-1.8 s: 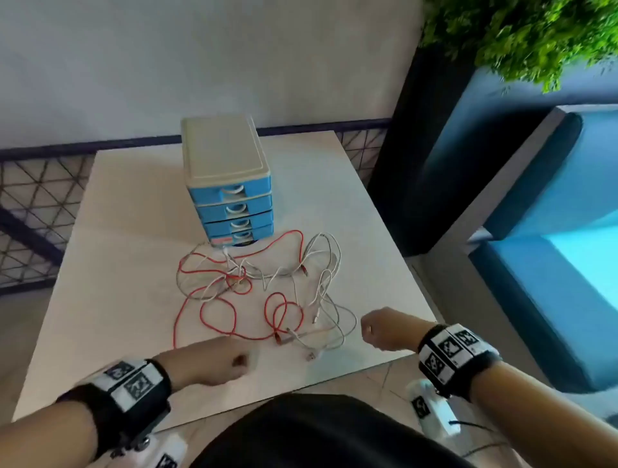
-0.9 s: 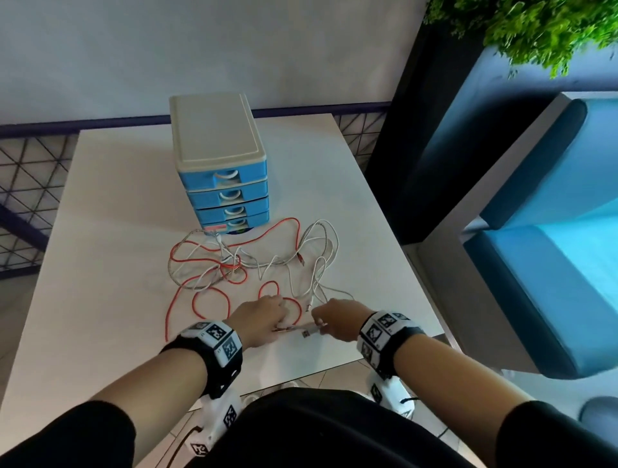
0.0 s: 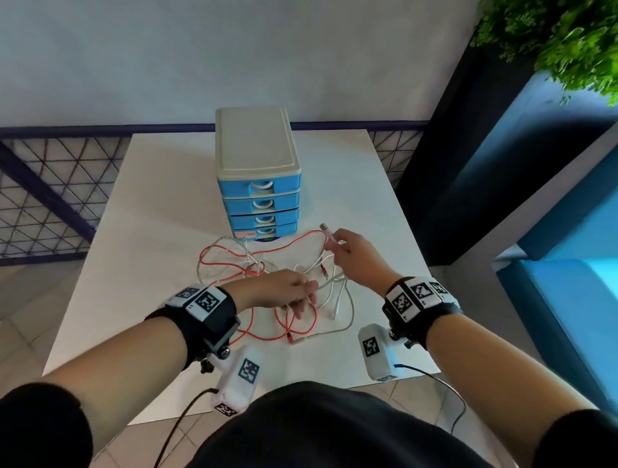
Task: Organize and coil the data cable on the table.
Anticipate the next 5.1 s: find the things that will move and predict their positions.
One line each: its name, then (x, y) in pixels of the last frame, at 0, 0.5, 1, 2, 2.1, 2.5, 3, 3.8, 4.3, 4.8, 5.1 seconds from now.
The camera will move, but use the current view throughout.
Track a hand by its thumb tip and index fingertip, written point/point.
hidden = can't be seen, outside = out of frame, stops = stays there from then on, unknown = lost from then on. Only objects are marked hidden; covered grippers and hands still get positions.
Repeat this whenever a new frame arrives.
bunch of red and white data cables: (304, 275) (306, 282) (299, 279) (309, 273) (308, 274) (308, 271) (332, 272) (335, 269) (336, 265) (340, 250) (339, 250)
left hand: (318, 282)/(315, 302) (323, 245)/(311, 244) (298, 340)/(293, 331) (320, 275)/(315, 256) (313, 271)/(306, 250) (327, 247)/(326, 235) (348, 258)/(337, 237) (338, 254)/(332, 238) (344, 257)/(335, 261) (337, 257)/(337, 263) (344, 258)/(338, 260)
right hand: (330, 242)/(330, 251) (319, 253)/(322, 271) (335, 238)/(335, 252) (317, 250)/(327, 268) (325, 245)/(328, 262) (337, 211)/(333, 226) (344, 203)/(336, 219) (359, 178)/(351, 197) (353, 182)/(343, 196) (386, 163)/(374, 174) (386, 150)/(373, 160)

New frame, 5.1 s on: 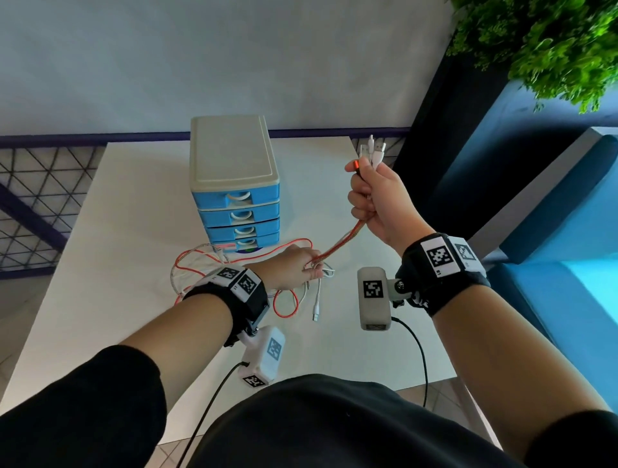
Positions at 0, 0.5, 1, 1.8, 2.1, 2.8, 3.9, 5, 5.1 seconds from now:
bunch of red and white data cables: (319, 262) (315, 262) (330, 275) (298, 266) (278, 270) (272, 259) (230, 286) (231, 263) (233, 262)
left hand: (325, 270)/(320, 272) (300, 276)/(310, 256) (314, 257)/(320, 259) (294, 214)/(297, 215) (283, 252)/(286, 243) (276, 254)/(259, 243) (262, 233)/(256, 266) (234, 250)/(229, 274) (235, 247)/(230, 264)
right hand: (363, 160)/(350, 171) (355, 170)/(342, 184) (351, 194)/(338, 212) (308, 222)/(302, 237) (295, 198)/(283, 206) (278, 174)/(265, 193) (256, 176)/(250, 195) (255, 181)/(258, 200) (238, 195)/(247, 213)

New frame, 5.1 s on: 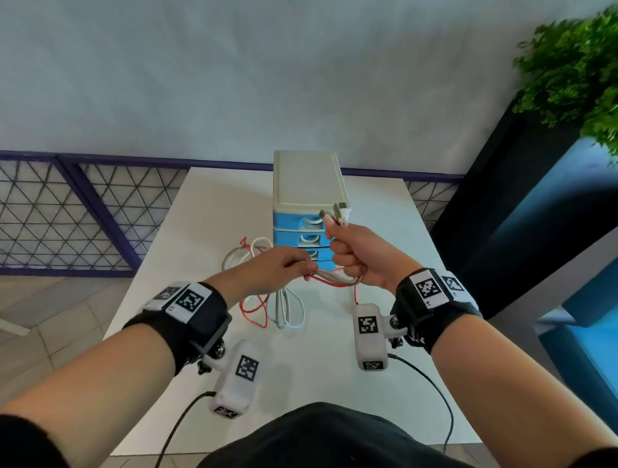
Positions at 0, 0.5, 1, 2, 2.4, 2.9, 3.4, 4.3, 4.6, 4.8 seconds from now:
bunch of red and white data cables: (314, 277) (321, 270) (308, 262) (307, 242) (305, 235) (303, 233) (308, 241) (313, 245) stops
left hand: (316, 264)/(309, 279) (327, 257)/(329, 261) (317, 261)/(305, 234) (294, 261)/(275, 275) (295, 260)/(266, 277) (272, 262)/(267, 262) (289, 245)/(290, 255) (283, 246)/(282, 243) (284, 232)/(286, 229) (289, 245)/(291, 251)
right hand: (328, 217)/(335, 233) (316, 235)/(301, 254) (310, 230)/(312, 259) (340, 210)/(341, 234) (348, 203)/(349, 225) (359, 184)/(361, 205) (354, 191)/(355, 209) stops

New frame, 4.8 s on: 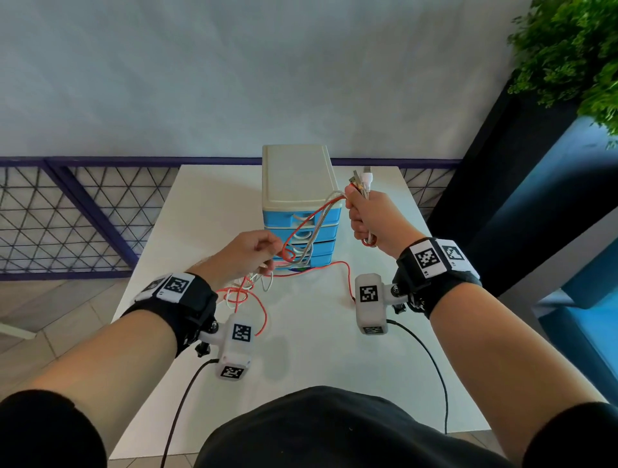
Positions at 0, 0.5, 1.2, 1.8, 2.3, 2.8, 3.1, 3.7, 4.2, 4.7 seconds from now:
bunch of red and white data cables: (304, 239) (302, 226) (330, 231) (320, 204) (325, 216) (328, 202) (331, 215) (333, 239) (343, 245) (323, 244)
left hand: (280, 245)/(282, 251) (262, 258)/(262, 276) (311, 198)/(305, 226) (296, 211)/(291, 232) (329, 227)/(334, 233) (325, 228)/(321, 229) (334, 231)/(326, 255) (336, 258)/(317, 278) (300, 233)/(293, 251) (303, 215)/(299, 227)
right hand: (347, 187)/(348, 206) (359, 169)/(357, 190) (311, 215)/(313, 228) (331, 198)/(328, 208) (320, 201)/(311, 214) (304, 196)/(294, 217) (321, 186)/(321, 202) (334, 171)/(335, 196) (340, 183)/(338, 200) (304, 215)/(286, 233)

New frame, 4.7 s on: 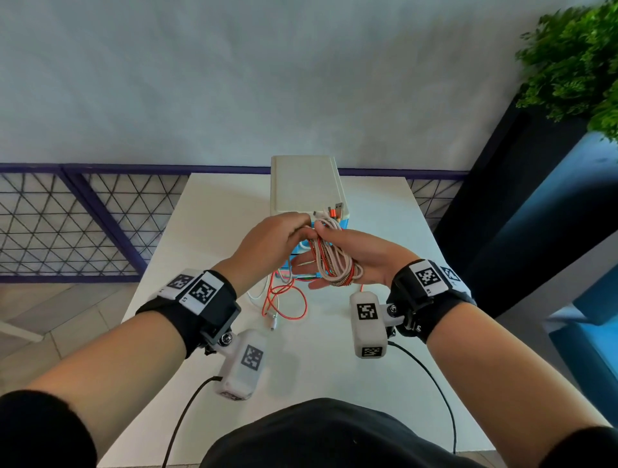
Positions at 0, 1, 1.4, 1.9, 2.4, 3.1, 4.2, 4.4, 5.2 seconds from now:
bunch of red and white data cables: (330, 256) (343, 245) (338, 250) (337, 229) (345, 239) (350, 249) (334, 267) (336, 262) (361, 249)
left hand: (311, 227)/(307, 239) (310, 249)/(304, 269) (333, 247)/(334, 258) (335, 258)/(327, 269) (340, 273)/(323, 298) (327, 275)/(318, 294) (308, 251)/(305, 254) (307, 261)/(307, 258) (283, 223)/(286, 232)
right hand: (312, 227)/(294, 244) (328, 214)/(323, 230) (329, 206)/(314, 239) (315, 226)/(313, 243) (345, 198)/(341, 219) (355, 188)/(358, 215) (309, 267)/(307, 269) (312, 260)/(316, 270) (350, 241)/(345, 242)

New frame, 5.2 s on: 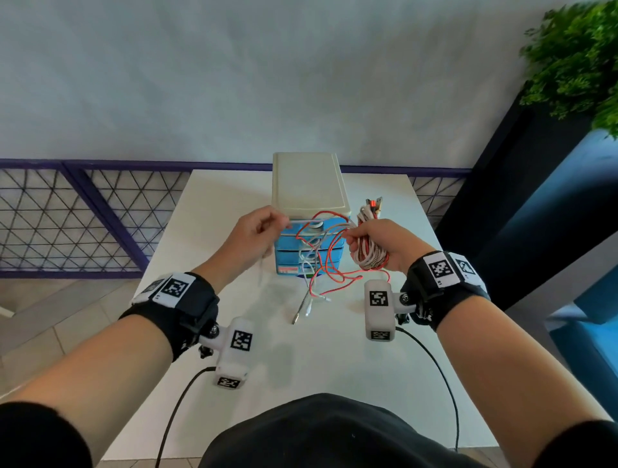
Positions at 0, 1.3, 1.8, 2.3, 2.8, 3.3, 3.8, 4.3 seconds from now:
bunch of red and white data cables: (362, 246) (356, 247) (358, 248) (368, 240) (352, 249) (350, 241) (347, 245) (352, 237)
left hand: (285, 220)/(288, 229) (303, 244)/(307, 258) (295, 244)/(301, 253) (238, 285)/(234, 292) (315, 215)/(313, 263) (324, 224)/(324, 244) (343, 234)/(342, 231) (350, 249)/(339, 272)
right hand: (352, 238)/(347, 239) (333, 246)/(333, 251) (332, 245)/(334, 253) (346, 234)/(343, 237) (324, 250)/(327, 255) (333, 203)/(328, 226) (319, 205)/(315, 231) (342, 207)/(343, 222)

